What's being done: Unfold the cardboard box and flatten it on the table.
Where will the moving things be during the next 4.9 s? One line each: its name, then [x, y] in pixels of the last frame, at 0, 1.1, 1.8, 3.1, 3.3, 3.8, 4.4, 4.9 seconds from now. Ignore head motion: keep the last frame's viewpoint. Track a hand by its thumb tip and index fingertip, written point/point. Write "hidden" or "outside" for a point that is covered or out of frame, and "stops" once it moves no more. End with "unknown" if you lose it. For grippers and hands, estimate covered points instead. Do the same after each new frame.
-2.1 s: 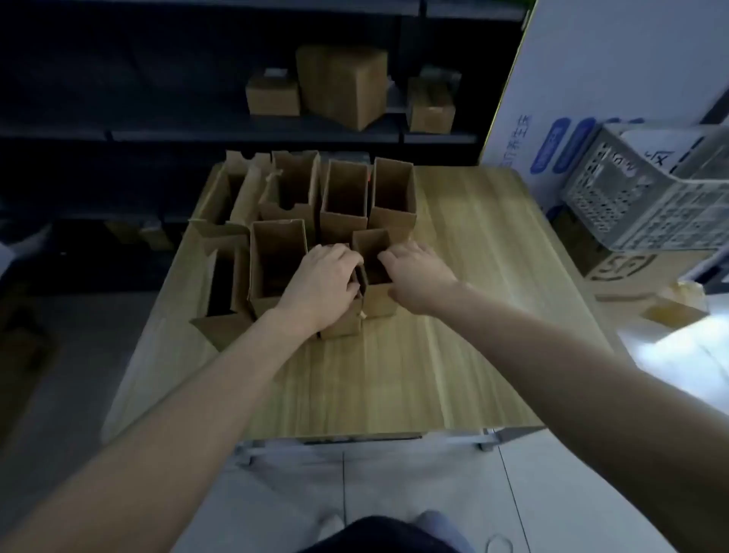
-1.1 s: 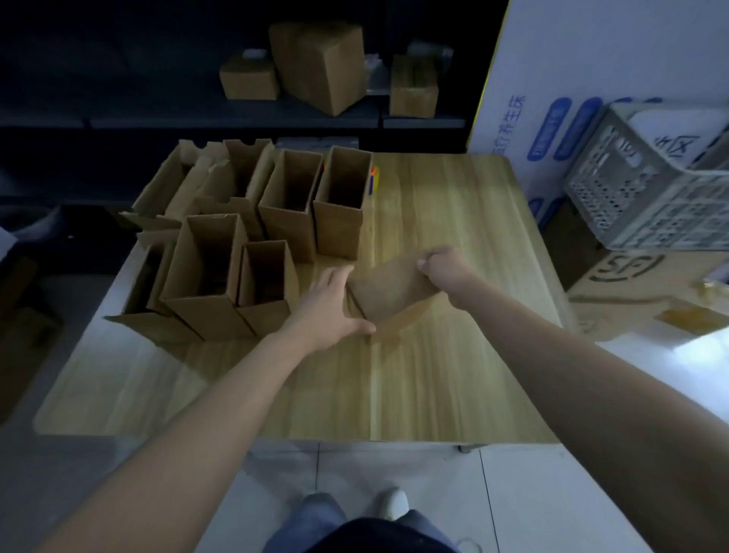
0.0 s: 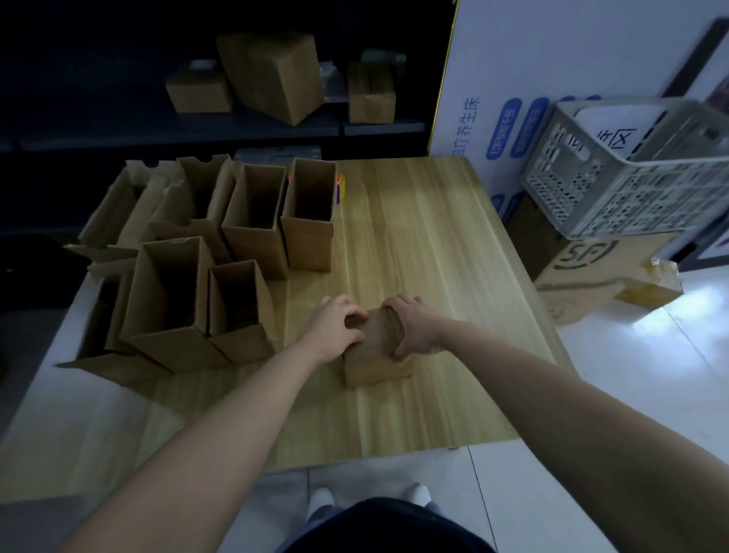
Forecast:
small brown cardboard box: [376, 348] [378, 325] [374, 321] [364, 327] [363, 327] [364, 328] [360, 331] [357, 331]
left hand: [365, 333]/[368, 314] [367, 332]/[338, 294] [355, 348]/[342, 280] [349, 317]/[347, 305] [349, 318]/[350, 310] [363, 323]/[350, 315] [325, 309]/[327, 302] [320, 319]/[318, 319]
right hand: [389, 363]/[381, 304] [390, 300]/[398, 307] [403, 289]/[414, 318] [373, 308]/[388, 306] [374, 309]/[389, 310] [371, 308]/[393, 314] [372, 312]/[388, 314] [374, 314]/[390, 316]

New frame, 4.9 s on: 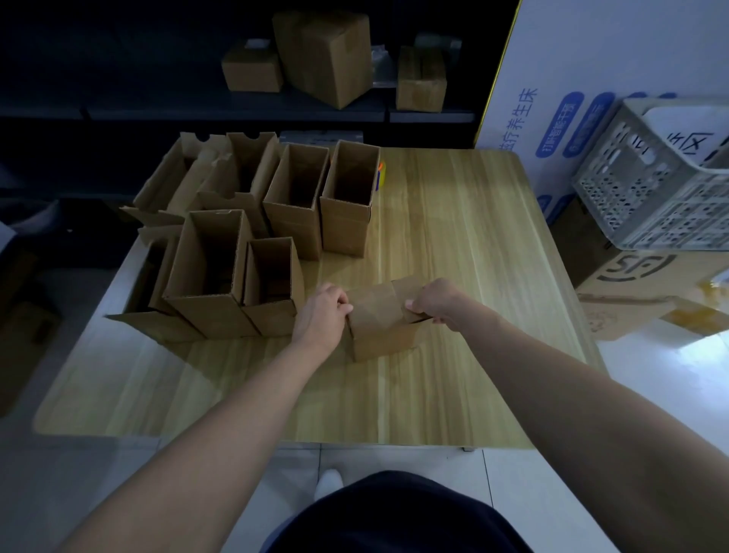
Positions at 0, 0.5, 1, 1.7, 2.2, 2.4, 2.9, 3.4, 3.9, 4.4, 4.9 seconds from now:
strip of clear packing tape: hidden hidden hidden hidden hidden hidden hidden hidden [368, 312] [357, 314] [354, 306]
left hand: [349, 301]/[347, 301] [348, 300]/[347, 306] [346, 300]/[348, 306] [345, 298]/[346, 297] [344, 299]/[345, 309] [348, 305]/[348, 307] [350, 301]/[353, 308] [352, 305]/[355, 302] [367, 307]/[367, 306] [353, 306]/[356, 305] [349, 302]/[337, 291]
right hand: [404, 302]/[420, 307] [405, 300]/[425, 312] [408, 299]/[423, 310] [408, 307]/[415, 303] [407, 306]/[416, 303] [406, 304]/[417, 314] [411, 299]/[421, 314] [412, 306]/[423, 313] [411, 300]/[420, 313] [412, 299]/[421, 308] [425, 297]/[430, 293]

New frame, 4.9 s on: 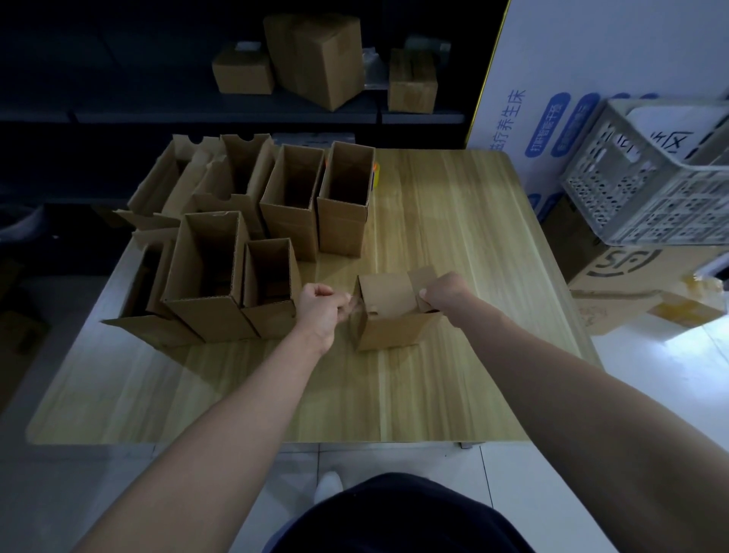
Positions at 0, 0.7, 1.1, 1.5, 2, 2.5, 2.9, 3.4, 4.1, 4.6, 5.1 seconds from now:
small brown cardboard box: [394, 309] [378, 303] [394, 317] [393, 308] [400, 310] [406, 315] [405, 312] [423, 304] [420, 308] [424, 314] [421, 294]
strip of clear packing tape: [354, 304] [356, 293] [389, 303] [351, 287] [361, 285] [372, 303] [353, 318] [353, 324] [365, 356] stops
left hand: [350, 301]/[337, 290] [338, 278]/[331, 273] [401, 305]/[386, 296] [322, 282]/[323, 283] [376, 296]/[353, 283] [380, 295]/[374, 292] [340, 314]/[339, 309] [333, 322]/[338, 315] [343, 338]/[340, 325] [398, 282]/[395, 291] [397, 290]/[381, 273]
right hand: [424, 294]/[428, 291] [390, 327]/[397, 263] [392, 333]/[399, 274] [412, 328]/[411, 271] [426, 328]/[413, 267] [406, 335]/[403, 272] [408, 332]/[404, 271] [430, 326]/[429, 267] [417, 324]/[427, 268] [426, 289]/[434, 275] [421, 255]/[430, 274]

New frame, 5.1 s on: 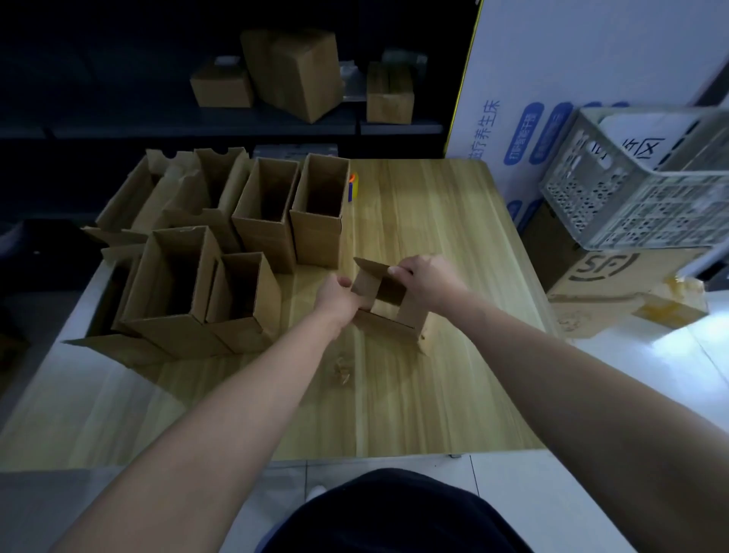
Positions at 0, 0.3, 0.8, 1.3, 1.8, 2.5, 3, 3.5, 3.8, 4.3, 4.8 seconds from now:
small brown cardboard box: [393, 306] [382, 331] [378, 307] [376, 304] [363, 317] [411, 326] [434, 327] [433, 324] [437, 321] [414, 315] [414, 315]
left hand: [369, 302]/[353, 285] [371, 300]/[348, 290] [331, 277]/[334, 275] [328, 281]/[333, 282] [365, 298]/[351, 298] [379, 340]/[367, 319] [405, 345]/[395, 312] [402, 341]/[400, 303] [394, 312]/[388, 287] [222, 239]/[234, 227] [201, 261]/[210, 245]
right hand: [390, 266]/[400, 285] [374, 280]/[383, 291] [378, 284]/[408, 254] [399, 297]/[410, 290] [375, 325]/[364, 325] [437, 325]/[446, 316] [449, 335]/[456, 310] [445, 340]/[448, 303] [453, 304]/[447, 289] [240, 304]/[242, 275] [241, 271]/[245, 270]

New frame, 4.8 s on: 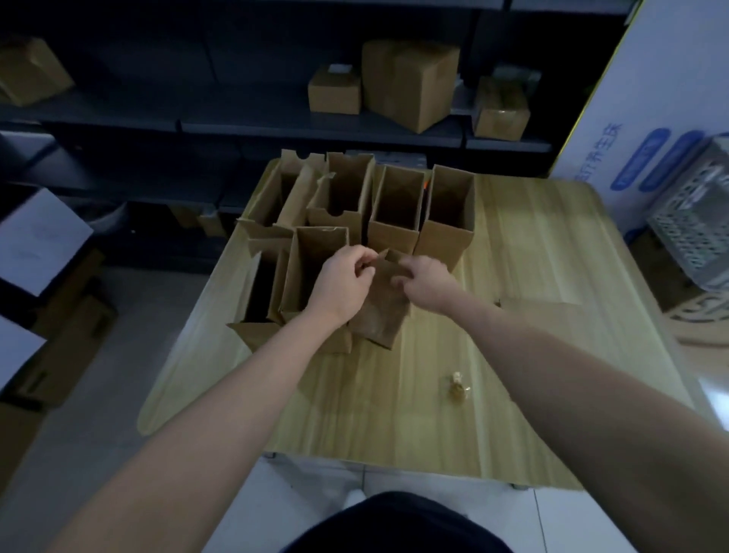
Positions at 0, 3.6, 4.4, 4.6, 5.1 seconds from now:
small brown cardboard box: [382, 299] [468, 321] [462, 318] stops
left hand: [371, 264]/[377, 250] [449, 310]/[451, 308] [435, 312]/[431, 311] stops
right hand: [393, 276]/[391, 275] [487, 279]/[486, 290] [479, 274]/[483, 283] [475, 273]/[476, 285] [480, 276]/[480, 288]

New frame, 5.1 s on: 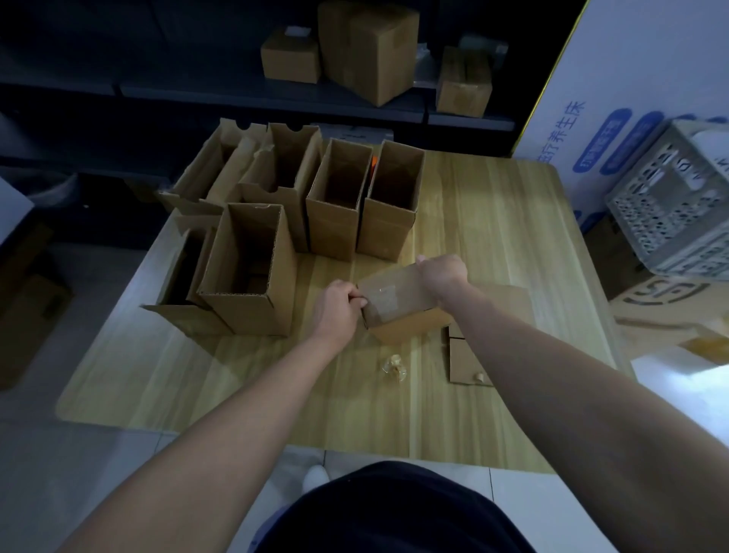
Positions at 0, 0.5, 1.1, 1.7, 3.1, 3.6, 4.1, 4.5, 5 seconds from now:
small brown cardboard box: [404, 301] [400, 301] [402, 301] [397, 301] [402, 302] [399, 278] [407, 279] [414, 279] [431, 270]
strip of clear packing tape: [383, 299] [383, 299] [383, 299] [383, 299] [365, 285] [366, 259] [375, 263] [392, 259] [375, 260]
left hand: [362, 296]/[361, 298] [351, 295]/[353, 301] [353, 293]/[353, 298] [357, 298]/[356, 301] [367, 274]/[353, 274] [354, 249]/[348, 247] [376, 265]/[367, 258] [382, 258]/[381, 263] [339, 267]/[337, 261]
right hand: [418, 257]/[419, 270] [412, 255]/[417, 268] [412, 256]/[417, 267] [411, 251]/[422, 268] [425, 262]/[449, 265] [405, 296]/[395, 230] [419, 301]/[425, 240] [408, 301]/[416, 243] [442, 296]/[447, 237]

